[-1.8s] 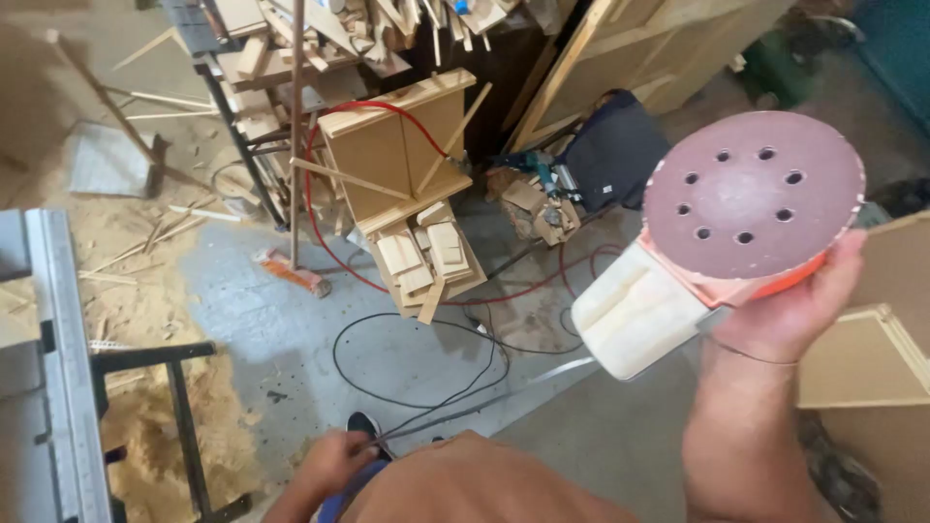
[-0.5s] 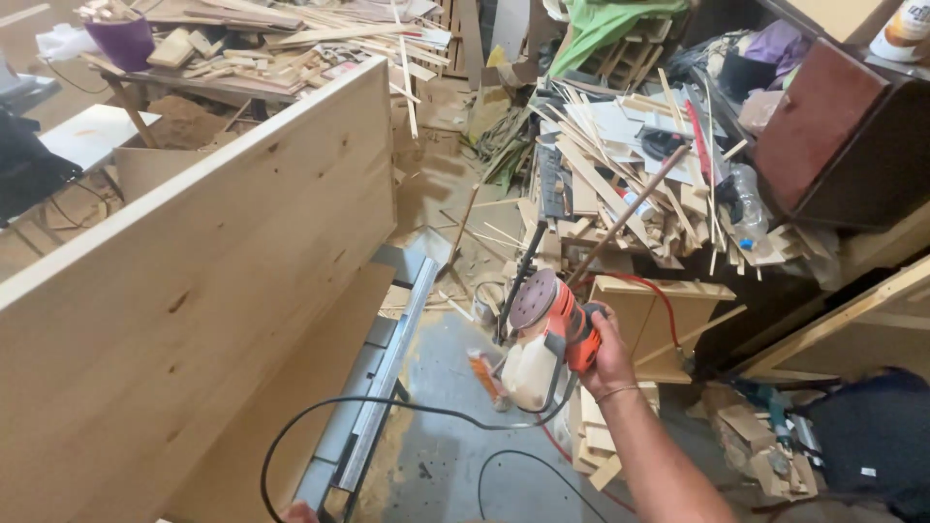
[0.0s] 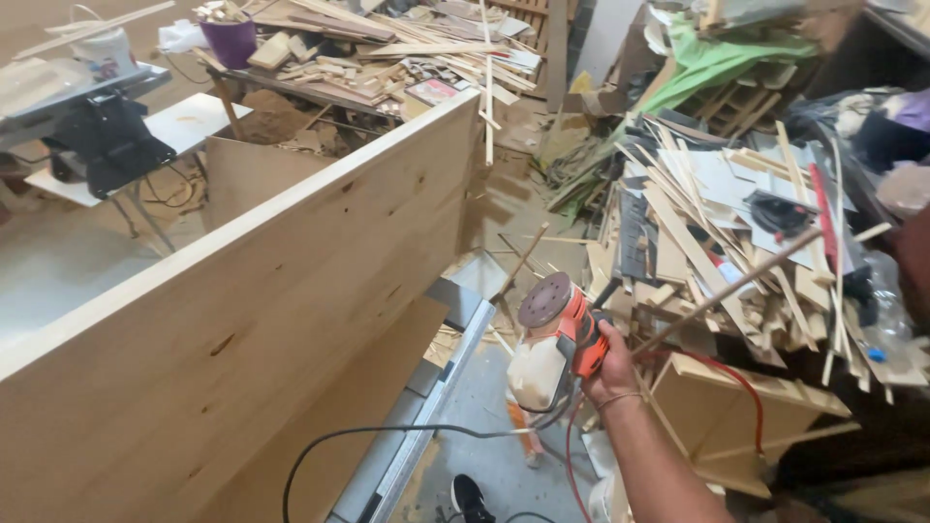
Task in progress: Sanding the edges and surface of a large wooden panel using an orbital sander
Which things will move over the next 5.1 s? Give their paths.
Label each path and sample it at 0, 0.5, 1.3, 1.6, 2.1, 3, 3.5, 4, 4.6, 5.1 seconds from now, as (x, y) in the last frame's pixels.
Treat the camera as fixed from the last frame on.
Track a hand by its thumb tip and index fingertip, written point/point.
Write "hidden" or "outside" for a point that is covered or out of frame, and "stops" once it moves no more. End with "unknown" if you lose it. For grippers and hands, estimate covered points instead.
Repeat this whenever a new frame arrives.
orange and black orbital sander: (559, 334) (505, 281) (467, 273) (451, 270) (442, 270) (464, 90) (437, 79) (427, 83) (392, 99) (364, 113)
right hand: (598, 318)/(590, 318) (531, 257)/(511, 254) (490, 272)/(486, 247) (477, 285)/(479, 243) (475, 266)/(473, 239) (466, 70)/(462, 35) (417, 58)/(403, 26) (399, 64)/(385, 26) (354, 72)/(350, 36) (334, 97)/(319, 50)

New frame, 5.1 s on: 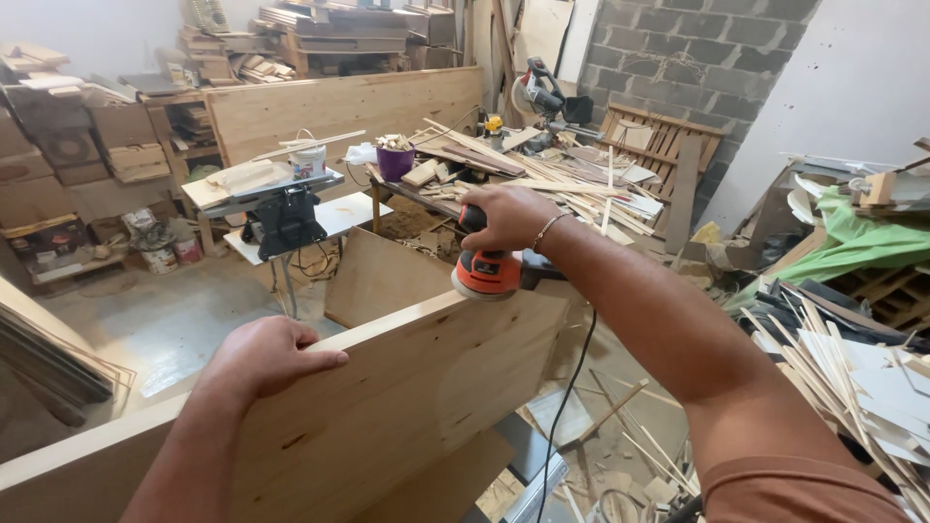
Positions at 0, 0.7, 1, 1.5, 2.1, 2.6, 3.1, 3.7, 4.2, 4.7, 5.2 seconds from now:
orange and black orbital sander: (487, 261) (513, 261) (517, 255) (551, 244) (521, 267) (539, 256) (528, 266) (562, 252) (558, 255) (561, 252) (591, 236)
left hand: (343, 360)/(321, 368) (350, 360)/(324, 370) (331, 362)/(291, 372) (333, 357)/(290, 366) (337, 359)/(292, 369) (341, 366)/(293, 371) (349, 366)/(296, 381) (347, 365)/(288, 381) (336, 363)/(284, 373) (329, 360)/(280, 369) (329, 359)/(279, 367)
right hand: (465, 247)/(463, 206) (496, 253)/(485, 204) (504, 247)/(489, 202) (533, 234)/(523, 195) (503, 256)/(488, 211) (523, 246)/(516, 200) (509, 259)/(501, 212) (549, 244)/(531, 201) (539, 249)/(525, 204) (548, 246)/(532, 201) (577, 227)/(567, 187)

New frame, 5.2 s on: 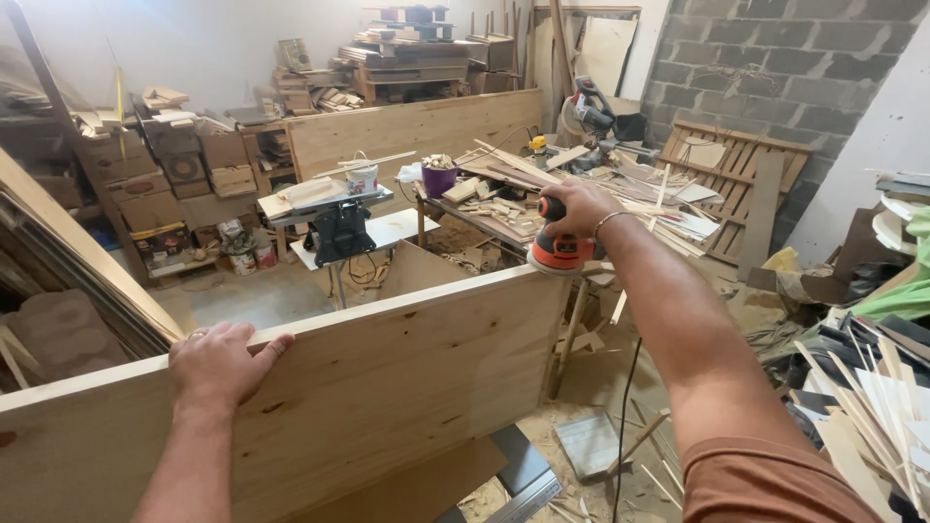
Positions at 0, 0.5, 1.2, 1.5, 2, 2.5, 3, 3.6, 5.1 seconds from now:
orange and black orbital sander: (561, 243) (574, 240) (582, 241) (562, 243) (488, 260) (519, 252) (567, 241) (574, 241) (565, 239)
right hand: (544, 232)/(539, 194) (557, 231)/(555, 198) (563, 229)/(561, 197) (543, 235)/(540, 202) (468, 255)/(459, 212) (501, 244)/(491, 203) (547, 230)/(544, 194) (553, 228)/(551, 193) (546, 227)/(544, 193)

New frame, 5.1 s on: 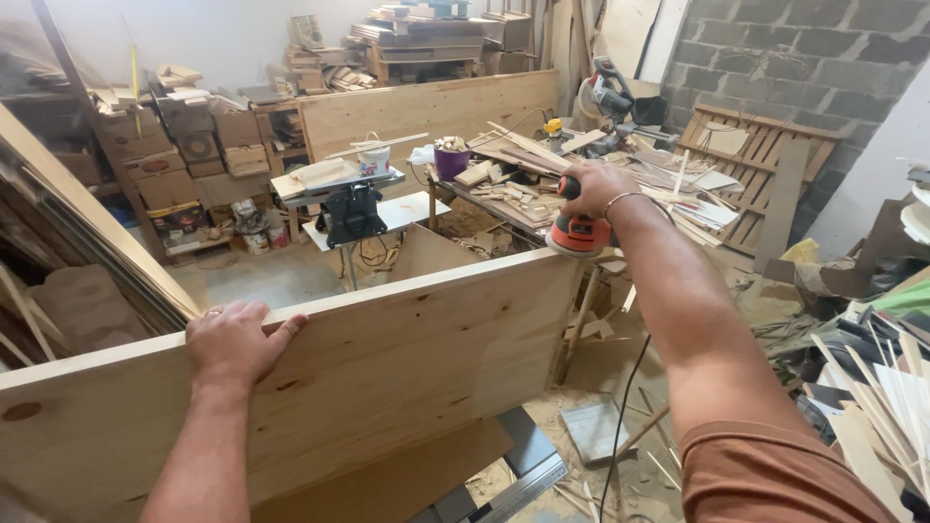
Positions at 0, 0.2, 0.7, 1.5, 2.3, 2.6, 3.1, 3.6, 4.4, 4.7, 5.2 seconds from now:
orange and black orbital sander: (580, 224) (588, 225) (566, 226) (571, 226) (563, 229) (528, 235) (459, 247) (409, 256) (333, 268) (300, 276) (352, 267)
left hand: (301, 317)/(266, 322) (301, 317)/(266, 322) (302, 317)/(266, 322) (303, 316)/(268, 319) (304, 316)/(270, 318) (305, 315)/(271, 318) (307, 313)/(274, 319) (243, 327)/(215, 331) (154, 345)/(112, 348) stops
right hand: (561, 211)/(560, 176) (568, 210)/(570, 176) (546, 213)/(542, 178) (556, 219)/(549, 179) (543, 222)/(541, 180) (505, 223)/(503, 185) (435, 236)/(431, 195) (381, 245)/(377, 203) (296, 258)/(294, 213) (267, 269)/(261, 220) (324, 262)/(318, 214)

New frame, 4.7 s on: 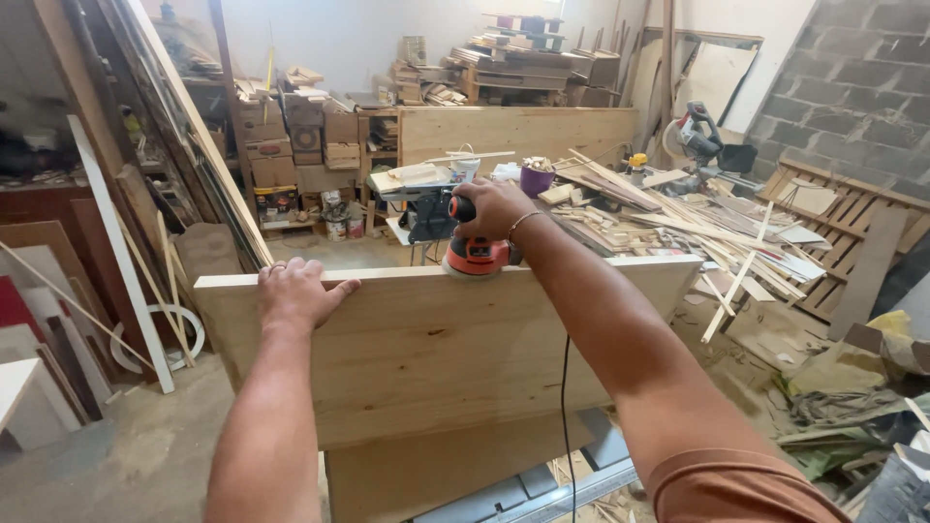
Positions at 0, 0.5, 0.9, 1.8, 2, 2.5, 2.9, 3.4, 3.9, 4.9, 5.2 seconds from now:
orange and black orbital sander: (477, 247) (520, 247) (549, 247) (473, 252) (451, 253) (472, 253) (526, 248) (592, 246) (553, 250) (439, 255) (438, 258)
right hand: (455, 236)/(453, 196) (500, 238)/(497, 198) (528, 235)/(528, 197) (450, 242)/(447, 199) (428, 244)/(424, 201) (453, 243)/(447, 201) (506, 242)/(503, 201) (573, 236)/(572, 199) (534, 241)/(532, 200) (417, 247)/(411, 203) (416, 249)/(409, 204)

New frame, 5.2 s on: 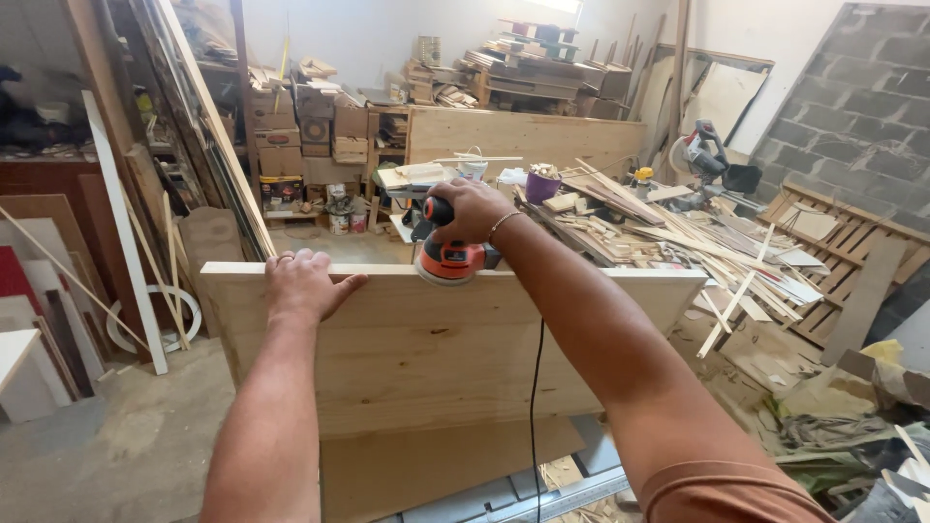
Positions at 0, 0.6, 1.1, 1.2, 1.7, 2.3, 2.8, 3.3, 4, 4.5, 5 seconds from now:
orange and black orbital sander: (452, 250) (536, 250) (608, 253) (620, 251) (678, 253) (692, 255) (635, 254) (558, 250) (474, 247) (416, 247) (397, 245)
left hand: (368, 274)/(326, 271) (365, 274)/(321, 273) (365, 273)/(321, 274) (365, 274)/(321, 276) (360, 280)/(314, 287) (355, 279)/(311, 281) (357, 278)/(314, 280) (362, 275)/(320, 272) (364, 283)/(326, 269) stops
right hand: (432, 239)/(427, 196) (518, 243)/(515, 202) (594, 240)/(593, 205) (609, 242)/(606, 207) (668, 244)/(667, 214) (680, 244)/(682, 215) (623, 243)/(623, 209) (542, 241)/(541, 201) (455, 233)/(452, 192) (394, 233)/(392, 190) (372, 232)/(369, 187)

